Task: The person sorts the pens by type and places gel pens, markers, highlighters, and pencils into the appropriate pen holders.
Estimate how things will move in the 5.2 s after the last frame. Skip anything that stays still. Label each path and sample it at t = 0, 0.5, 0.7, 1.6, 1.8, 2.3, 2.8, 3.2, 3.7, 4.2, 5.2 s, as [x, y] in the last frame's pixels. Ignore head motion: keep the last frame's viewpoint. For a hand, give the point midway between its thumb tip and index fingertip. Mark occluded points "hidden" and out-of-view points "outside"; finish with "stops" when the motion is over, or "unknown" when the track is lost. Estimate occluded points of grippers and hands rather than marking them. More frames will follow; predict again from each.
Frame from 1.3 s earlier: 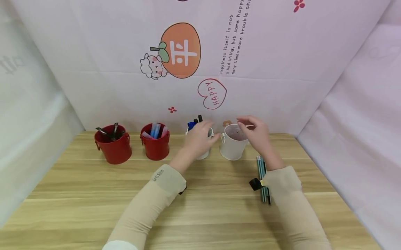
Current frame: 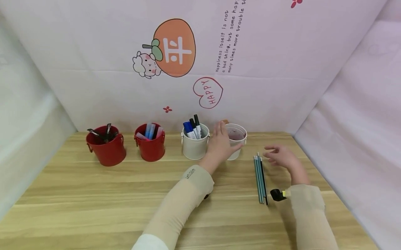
black pencil: [264, 181] [264, 181] [264, 181] [264, 180] [264, 179] [266, 173] [268, 153] [267, 134] [258, 124] [247, 130] [234, 126]
right hand: [269, 151] [270, 160] [269, 161] [265, 162] [265, 163] [270, 153] [278, 131] [284, 116] [280, 111] [259, 119] [265, 125]

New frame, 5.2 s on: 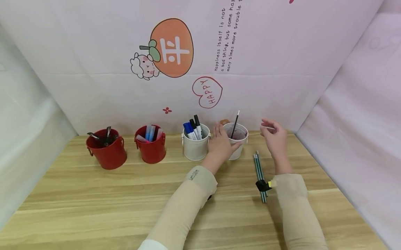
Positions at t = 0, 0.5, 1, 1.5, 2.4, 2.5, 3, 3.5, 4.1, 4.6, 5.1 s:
green striped pencil: [261, 175] [261, 175] [261, 175] [261, 175] [261, 174] [261, 174] [263, 173] [267, 171] [268, 158] [267, 149] [266, 133]
right hand: [266, 123] [269, 129] [266, 142] [265, 151] [262, 156] [262, 157] [263, 156] [266, 153] [270, 139] [272, 128] [281, 114]

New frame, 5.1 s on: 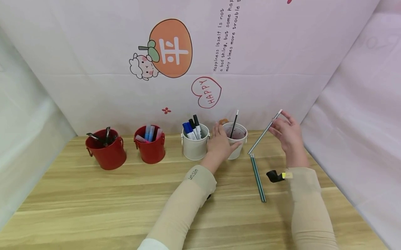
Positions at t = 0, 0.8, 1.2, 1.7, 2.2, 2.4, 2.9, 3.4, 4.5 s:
green striped pencil: [264, 133] [259, 123] [247, 128] [234, 125] stops
right hand: [280, 114] [278, 113] [258, 119] [255, 122] [260, 121] [262, 124] [264, 131] [264, 141] [259, 157]

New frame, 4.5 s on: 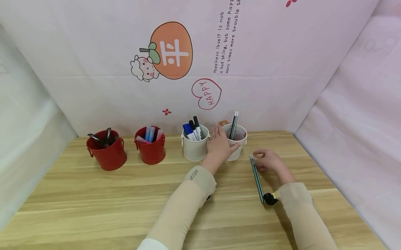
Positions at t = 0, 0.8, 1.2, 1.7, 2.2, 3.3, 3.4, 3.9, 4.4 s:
green striped pencil: [258, 179] [260, 178] [261, 177] [265, 172] [266, 158] [265, 125] [264, 123] [255, 122] [248, 123]
right hand: [258, 158] [259, 160] [259, 160] [264, 155] [270, 139] [282, 110] [283, 109] [268, 112] [254, 118]

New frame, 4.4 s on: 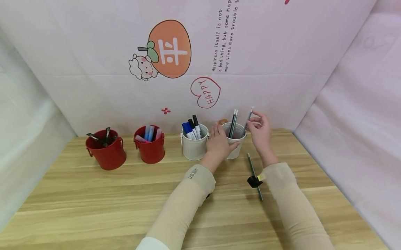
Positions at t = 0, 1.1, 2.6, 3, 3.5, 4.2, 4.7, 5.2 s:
green striped pencil: [247, 122] [234, 124] stops
right hand: [254, 117] [254, 121] [258, 148] [256, 153] [254, 160] [255, 161] [254, 161] [255, 158]

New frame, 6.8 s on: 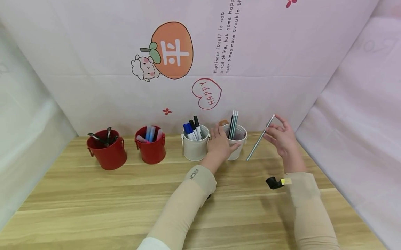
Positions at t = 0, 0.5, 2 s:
green striped pencil: [261, 138] [261, 124] [243, 127]
right hand: [274, 121] [282, 115] [253, 121]

